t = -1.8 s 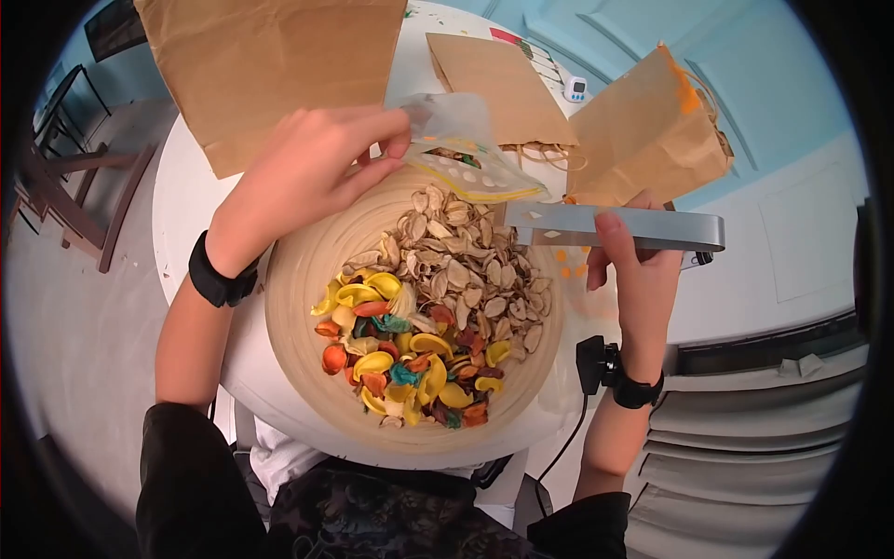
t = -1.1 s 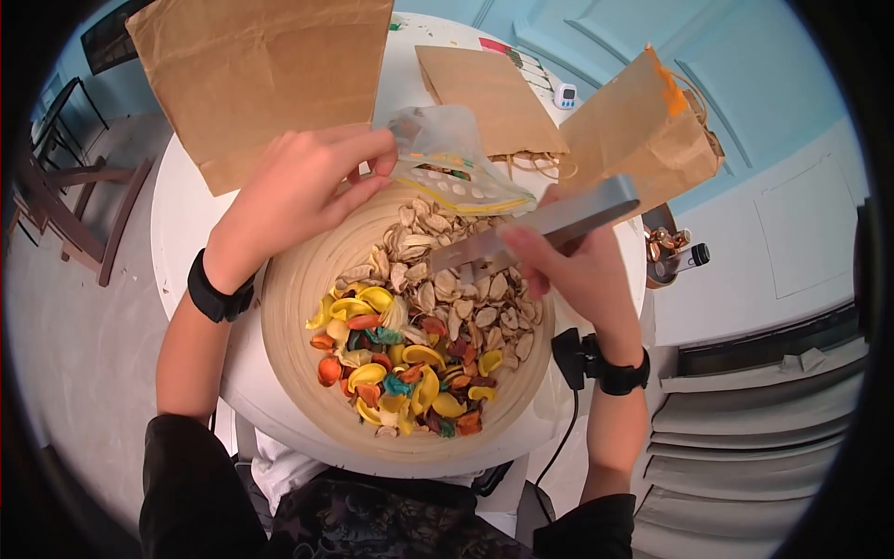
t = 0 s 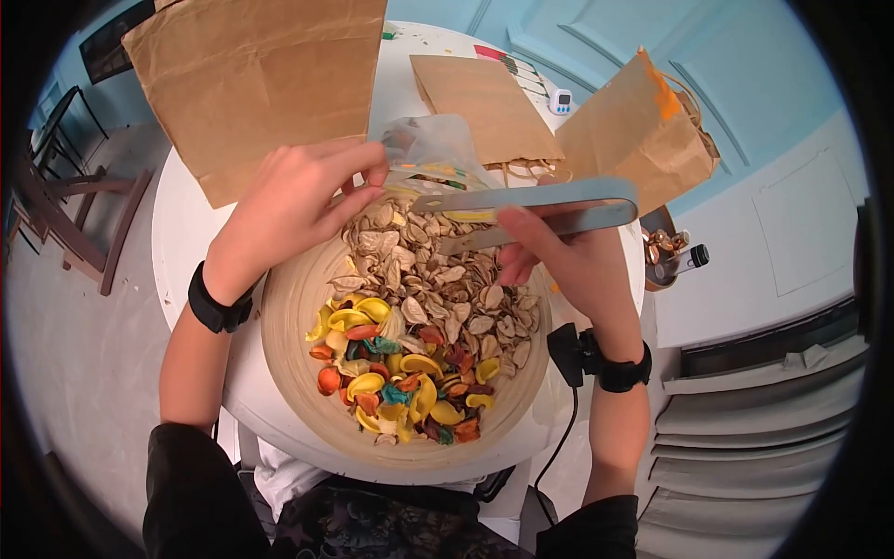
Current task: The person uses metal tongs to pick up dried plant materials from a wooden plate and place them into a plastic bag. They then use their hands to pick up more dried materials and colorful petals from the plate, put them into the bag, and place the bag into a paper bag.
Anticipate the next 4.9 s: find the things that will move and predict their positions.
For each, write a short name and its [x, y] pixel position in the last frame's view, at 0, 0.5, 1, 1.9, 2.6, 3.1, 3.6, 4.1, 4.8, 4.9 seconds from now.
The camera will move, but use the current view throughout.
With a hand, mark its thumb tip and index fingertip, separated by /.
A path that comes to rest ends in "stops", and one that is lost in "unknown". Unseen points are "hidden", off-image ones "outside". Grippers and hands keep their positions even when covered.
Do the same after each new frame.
metal tongs: [534, 211] [559, 225] [540, 216] [493, 198] [497, 214] [536, 225] [522, 212] [488, 208] [519, 200] [511, 202]
zip bag with yellow seal: [432, 165] [431, 162] [431, 158] [428, 151] [429, 158] [438, 162] [433, 153] [430, 152] [421, 150] [421, 151]
left hand: [372, 189]/[366, 181] [367, 165]/[360, 159] [366, 159]/[357, 155] [366, 164]/[358, 157] [366, 162]/[354, 160] [367, 166]/[359, 160] [365, 164]/[356, 157] stops
right hand: [498, 215]/[505, 230] [535, 227]/[540, 249] [521, 222]/[520, 227] [465, 215]/[465, 221] [471, 226]/[471, 233] [517, 235]/[522, 253] [499, 224]/[498, 225] [475, 227]/[475, 220] [489, 211]/[516, 215] [480, 208]/[510, 215]

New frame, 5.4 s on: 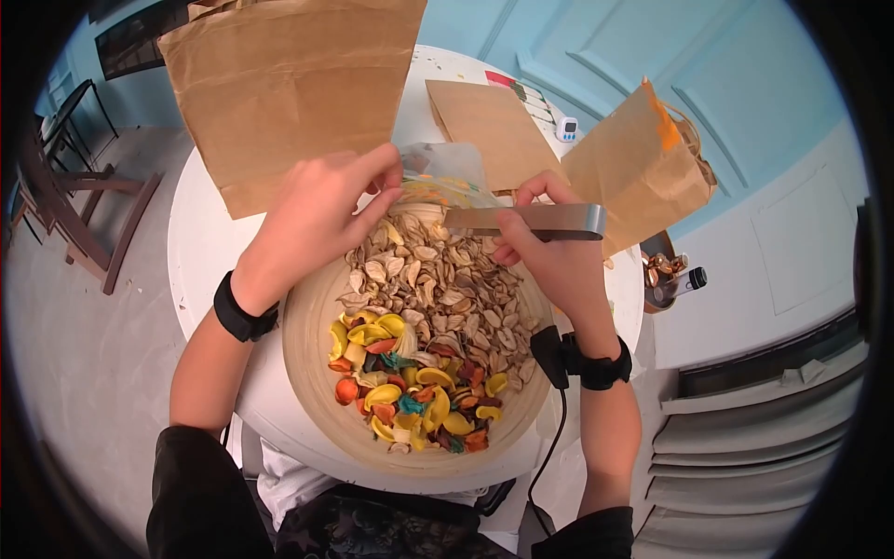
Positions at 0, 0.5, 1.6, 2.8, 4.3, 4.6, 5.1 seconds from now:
metal tongs: [525, 221] [509, 225] [547, 231] [550, 260] [617, 272] [585, 314] [555, 340]
zip bag with yellow seal: [443, 177] [443, 178] [434, 178] [441, 195] [483, 192] [495, 194] [600, 87]
left hand: [392, 191]/[384, 184] [399, 194]/[385, 188] [400, 195]/[369, 198] [401, 213]/[399, 197] [400, 202]/[399, 193] [417, 180]/[426, 172] outside
right hand: [493, 217]/[520, 217] [483, 223]/[510, 222] [520, 220]/[545, 220] [532, 248]/[558, 247] [632, 273]/[639, 280] [593, 340]/[606, 333] [581, 367]/[574, 350]

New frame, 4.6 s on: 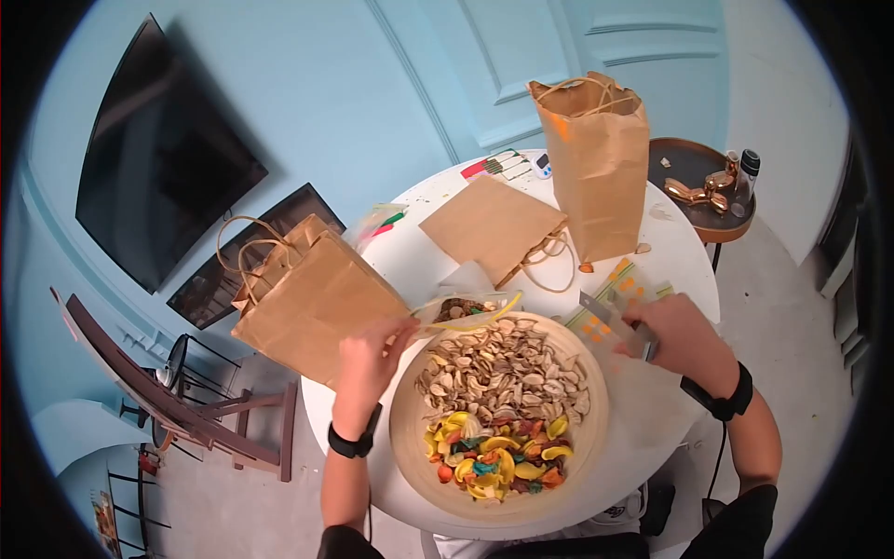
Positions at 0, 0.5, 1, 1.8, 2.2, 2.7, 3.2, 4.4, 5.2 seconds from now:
metal tongs: [617, 323] [624, 354] [621, 351] [622, 351] [622, 351] [622, 351] [622, 351] [622, 351] [637, 259]
zip bag with yellow seal: [467, 299] [425, 206] [217, 191] [243, 256] [259, 274] [328, 340] [294, 248] hidden hidden
wide brown paper bag with handles: [319, 302] [319, 302] [319, 302] [319, 302] [319, 302] [363, 356] [343, 307] [342, 304] [320, 283]
left hand: [408, 329]/[411, 321] [336, 188]/[337, 183] [137, 185]/[139, 190] [171, 247]/[170, 248] [198, 251]/[199, 259] [316, 370]/[300, 339] [273, 274]/[267, 264] [294, 321]/[287, 310] [409, 415]/[412, 395]
right hand: [617, 349]/[633, 331] [651, 366]/[632, 356] [648, 368]/[631, 359] [648, 372]/[631, 357] [646, 376]/[631, 358] [646, 376]/[631, 358] [645, 376]/[630, 357] [652, 365]/[617, 364] [637, 299]/[640, 258]

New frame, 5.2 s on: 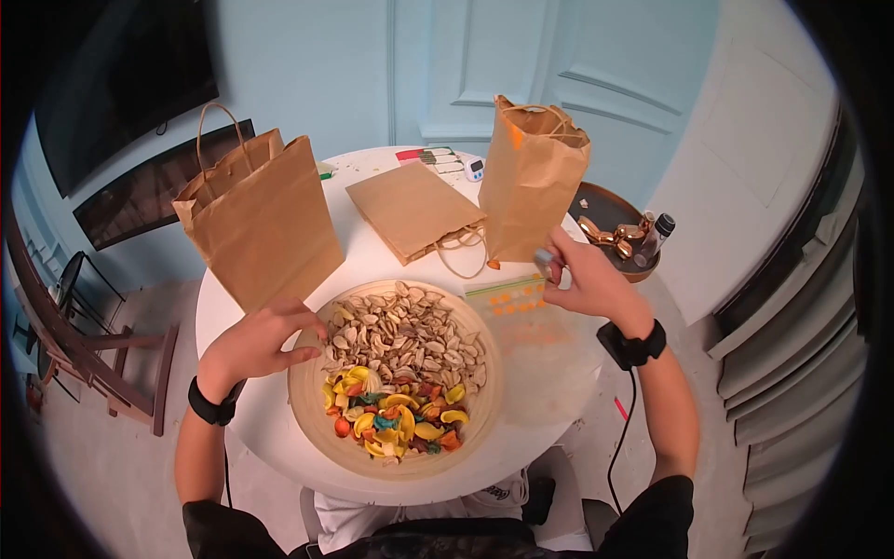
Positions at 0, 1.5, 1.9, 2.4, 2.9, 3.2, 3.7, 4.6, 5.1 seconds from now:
metal tongs: [548, 263] [442, 235] [438, 245] [465, 278] [525, 255] [492, 269] [466, 278] [485, 274] [483, 241]
zip bag with green seal: [528, 341] [339, 252] [339, 264] [394, 236] [403, 210] [402, 237] stops
left hand: [316, 358]/[322, 337] [372, 211]/[365, 211] [363, 238]/[358, 237] [352, 210]/[346, 211] [360, 216]/[355, 206] [366, 245]/[361, 235] [365, 233]/[360, 226] [362, 241]/[358, 235] [371, 239]/[366, 234]
right hand: [545, 292]/[555, 258] [401, 240]/[405, 242] [397, 244]/[403, 246] [432, 281]/[435, 276] [495, 228]/[498, 212] [502, 223]/[494, 248] [467, 253]/[472, 263] [482, 253]/[486, 254] [490, 220]/[488, 228]

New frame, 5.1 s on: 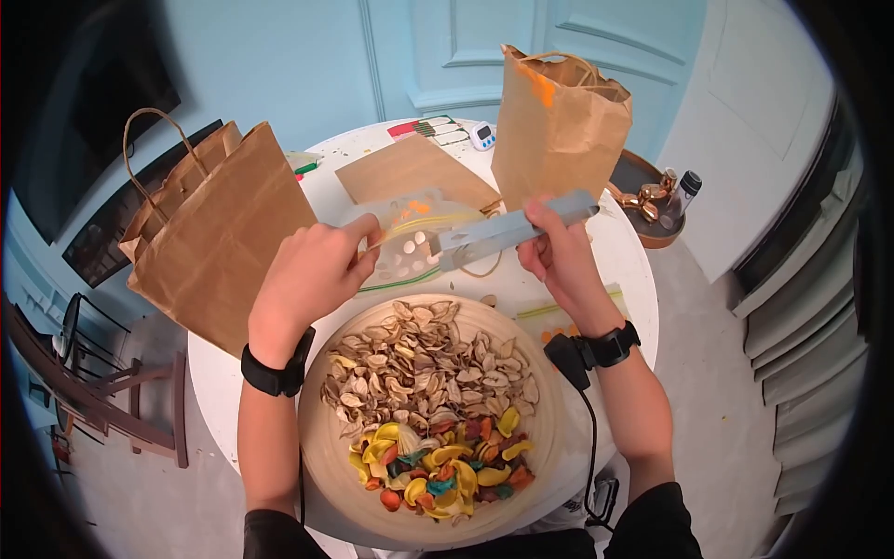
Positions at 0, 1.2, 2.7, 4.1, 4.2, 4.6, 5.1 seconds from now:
metal tongs: [514, 229] [516, 275] [496, 213] [480, 265] [483, 262] [495, 243] [429, 265]
left hand: [372, 250]/[364, 245] [365, 230]/[351, 231] [363, 241]/[354, 241] stops
right hand: [529, 206]/[526, 216] [508, 258]/[520, 258] [500, 198]/[516, 200] [475, 248]/[483, 251] [481, 242]/[487, 243] [495, 219]/[503, 220] [398, 275]/[429, 257]

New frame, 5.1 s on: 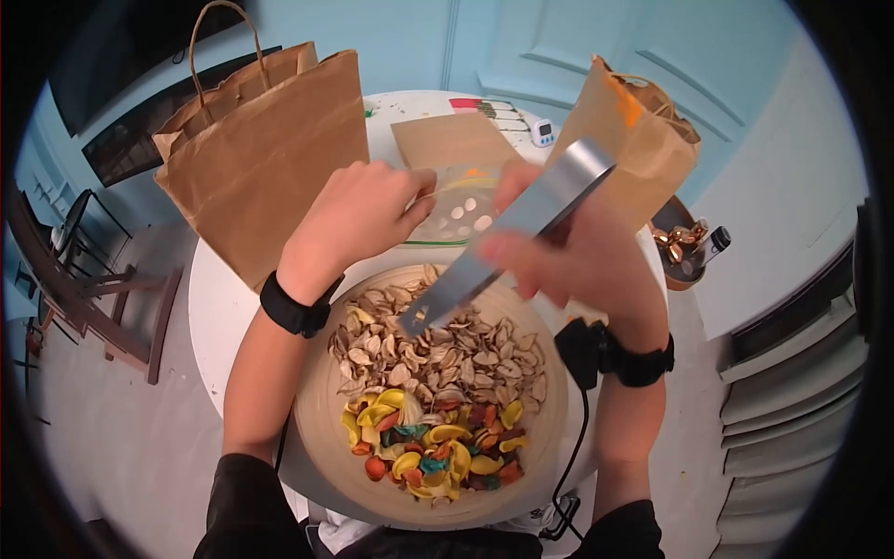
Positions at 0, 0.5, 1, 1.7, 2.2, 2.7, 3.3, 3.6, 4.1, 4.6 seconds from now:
metal tongs: [510, 236] [418, 289] [446, 276] [491, 251] [547, 179] [461, 241] [482, 235] [507, 221] [556, 160] [469, 234]
zip bag with green seal: [458, 205] [484, 205] [504, 201] [446, 211] [457, 210] [497, 202] [448, 209] [449, 214] [474, 213] [494, 197]
right hand: [478, 237]/[509, 229] [396, 317]/[433, 308] [419, 301]/[440, 289] [467, 256]/[482, 244] [512, 184]/[543, 190] [448, 263]/[481, 252] [466, 245]/[488, 249] [490, 223]/[498, 232] [538, 150]/[556, 168] [452, 251]/[483, 240]

